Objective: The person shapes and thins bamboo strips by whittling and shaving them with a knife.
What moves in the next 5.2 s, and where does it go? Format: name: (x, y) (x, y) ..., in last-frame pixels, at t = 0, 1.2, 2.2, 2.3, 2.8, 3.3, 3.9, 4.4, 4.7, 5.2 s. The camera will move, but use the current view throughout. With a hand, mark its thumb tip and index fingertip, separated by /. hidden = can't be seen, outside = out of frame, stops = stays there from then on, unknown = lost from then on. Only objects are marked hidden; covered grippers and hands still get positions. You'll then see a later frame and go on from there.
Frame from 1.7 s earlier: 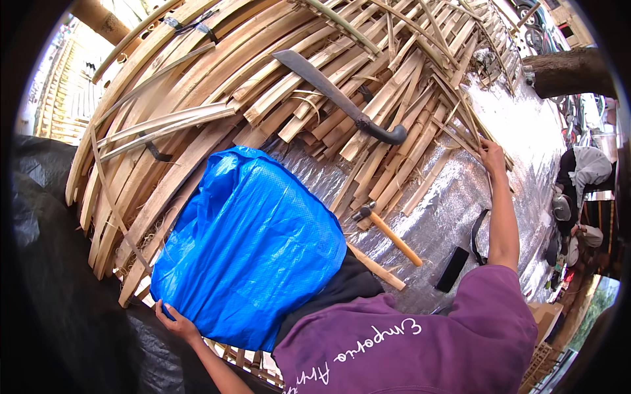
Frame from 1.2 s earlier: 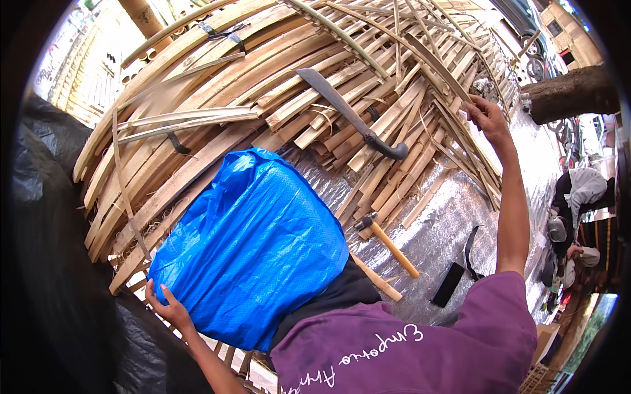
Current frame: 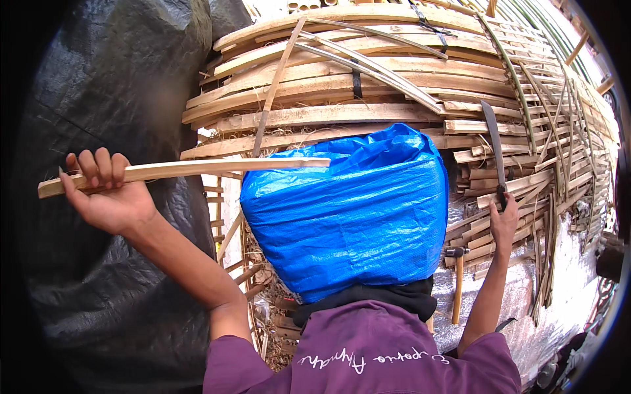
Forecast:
flat bamboo strip: (185, 168) (174, 123) (150, 173) (152, 175) (157, 159) (158, 149) (180, 98) (175, 98) (173, 104) (167, 102)
machete with dark handle: (498, 158) (498, 159) (498, 159) (498, 159) (498, 159) (498, 159) (496, 157) (495, 155) (501, 174) (311, 107)
bunch of thin pale bamboo slats: (370, 68) (370, 68) (365, 60) (377, 51) (451, 17) (440, 27) (429, 38) stops
left hand: (66, 172)/(76, 158) (136, 92)/(146, 104) (97, 164)/(107, 178) (97, 166)/(107, 179) (103, 146)/(113, 162) (99, 136)/(109, 153) (136, 68)/(151, 80) (132, 70)/(144, 78) (93, 76)/(100, 78) (96, 83)/(99, 65)
right hand: (494, 203)/(507, 193) (447, 158)/(453, 148) (417, 99)/(419, 87) (430, 94)/(432, 84) (449, 65)/(463, 66) (453, 78)/(469, 68) (501, 198)/(512, 187) (490, 203)/(500, 198) (487, 216)/(492, 216) (332, 175)/(343, 166)

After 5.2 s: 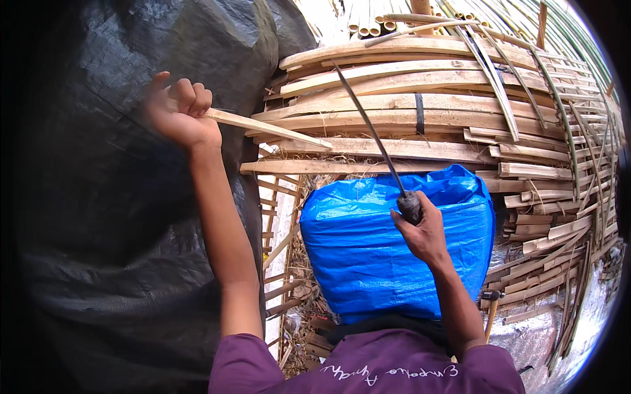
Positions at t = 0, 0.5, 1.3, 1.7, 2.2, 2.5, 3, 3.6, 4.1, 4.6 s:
flat bamboo strip: (242, 121) (243, 128) (249, 136) (256, 127) (249, 139) (251, 150) (247, 148) (238, 137) (233, 138) (245, 145)
machete with dark handle: (380, 144) (250, 138) (233, 146) (317, 147) (302, 149) (226, 177) (270, 157) (322, 148) (322, 153) (339, 156)
left hand: (166, 91)/(170, 74) (153, 114)/(158, 89) (154, 130)/(157, 104) (160, 114)/(169, 86) (146, 133)/(149, 114) (145, 154)/(150, 131) (147, 150)/(149, 129) (154, 128)/(155, 111) (151, 117)/(152, 104) (145, 130)/(153, 114)
right hand: (393, 211)/(403, 203) (304, 197)/(304, 190) (301, 192)/(298, 186) (355, 189)/(350, 185) (348, 190)/(345, 188) (303, 209)/(300, 201) (324, 198)/(323, 193) (353, 190)/(357, 190) (355, 191)/(355, 189) (365, 191)/(370, 189)

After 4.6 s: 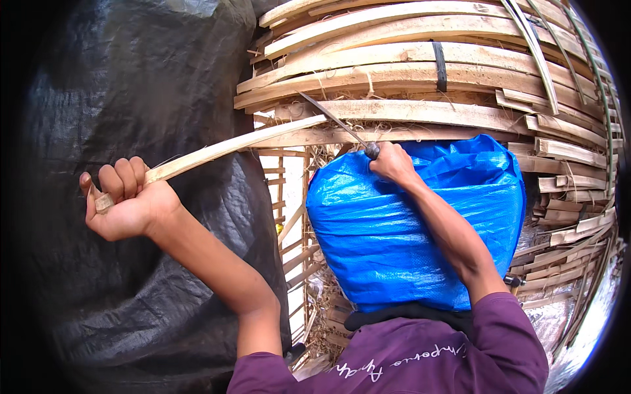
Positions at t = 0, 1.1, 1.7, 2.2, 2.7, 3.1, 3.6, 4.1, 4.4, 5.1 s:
flat bamboo strip: (209, 154) (209, 160) (214, 161) (210, 161) (213, 164) (215, 165) stops
machete with dark handle: (340, 123) (255, 146) (309, 132) (303, 137) (326, 135) (348, 129) (339, 130) (347, 131) (287, 150) (300, 144)
left hand: (90, 189)/(90, 169) (89, 209)/(85, 198) (95, 215)/(94, 208) (88, 215)/(88, 206) unknown
right hand: (376, 160)/(382, 156) (330, 179)/(331, 174) (364, 166)/(366, 164) (371, 174)/(372, 169) (389, 170)/(391, 165) (391, 169)/(391, 164) (384, 170)/(380, 164) (386, 170)/(383, 165) (355, 189)/(352, 182) (363, 179)/(362, 175)

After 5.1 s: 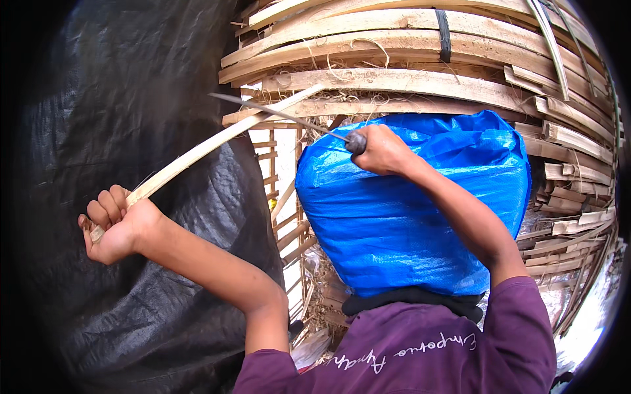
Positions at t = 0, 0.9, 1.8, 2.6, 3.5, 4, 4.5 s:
flat bamboo strip: (202, 150) (194, 154) (193, 151) (205, 164) (207, 163) (201, 163) (195, 156)
machete with dark handle: (291, 118) (335, 105) (260, 115) (210, 156) (315, 102) (326, 97) (276, 118)
left hand: (86, 220)/(94, 225) (86, 222)/(98, 229) (82, 222)/(89, 223) (91, 260)/(102, 256) (91, 245)/(100, 244) (90, 243)/(98, 243) (82, 230)/(89, 230)
right hand: (360, 154)/(359, 150) (381, 143)/(385, 138) (327, 154)/(327, 146) (298, 188)/(298, 176) (360, 143)/(361, 139) (358, 145)/(358, 141) (344, 155)/(344, 150)

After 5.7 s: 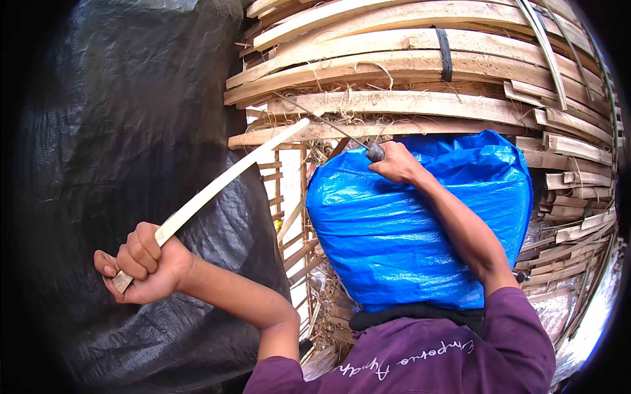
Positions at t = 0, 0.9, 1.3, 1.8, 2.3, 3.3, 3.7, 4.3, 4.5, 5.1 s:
flat bamboo strip: (215, 187) (208, 177) (204, 169) (204, 172) (203, 170) (206, 178) (207, 175) (208, 188) (208, 192) (209, 194)
machete with dark handle: (330, 124) (255, 154) (321, 118) (333, 116) (336, 118) (334, 118) (270, 149) (248, 161) (225, 181) (273, 146)
left hand: (106, 274)/(114, 269) (98, 248)/(108, 248) (95, 231)/(106, 232) (93, 235)/(100, 231) (91, 231)/(100, 231) (104, 240)/(113, 237) (93, 247)/(100, 243) (108, 294)/(107, 276) (115, 303)/(113, 284) (121, 311)/(122, 290)
right hand: (372, 167)/(374, 162) (331, 183)/(332, 176) (353, 162)/(359, 161) (367, 155)/(376, 155) (371, 155)/(377, 153) (373, 156)/(375, 152) (344, 179)/(343, 173) (329, 196)/(327, 186) (319, 212)/(318, 205) (340, 187)/(342, 184)

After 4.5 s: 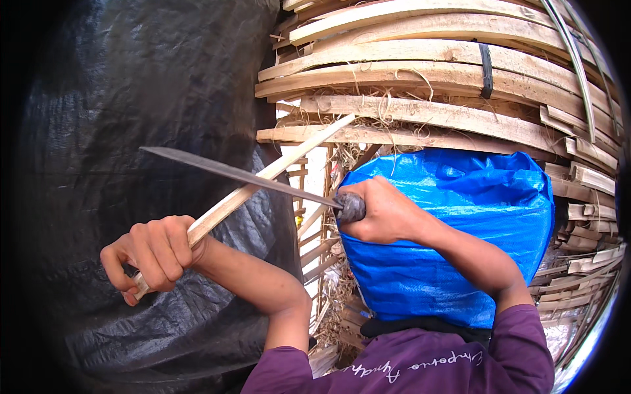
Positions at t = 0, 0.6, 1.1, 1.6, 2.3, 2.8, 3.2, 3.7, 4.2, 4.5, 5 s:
flat bamboo strip: (242, 195) (244, 198) (252, 192) (250, 200) (251, 207) (246, 207) (249, 202) (247, 191) (246, 202) (247, 200) (249, 195)
machete with dark handle: (256, 180) (307, 148) (323, 138) (308, 145) (319, 137) (327, 141) (364, 127) (355, 132) (333, 142) (367, 127) (368, 127)
left hand: (133, 304)/(132, 285) (140, 313)/(142, 292) (137, 319)/(140, 296) (149, 323)/(146, 301) (154, 324)/(152, 301) (150, 328)/(148, 305) (152, 324)/(149, 301) (132, 300)/(133, 279) (144, 300)/(146, 281) (142, 296)/(147, 278) (139, 296)/(145, 277)
right hand: (350, 221)/(350, 214) (372, 196)/(374, 193) (374, 193)/(378, 189) (372, 194)/(374, 190) (375, 185)/(381, 181) (381, 187)/(390, 185) (396, 173)/(401, 171) (391, 178)/(393, 174) (384, 187)/(384, 181) (399, 173)/(403, 172) (400, 173)/(405, 170)

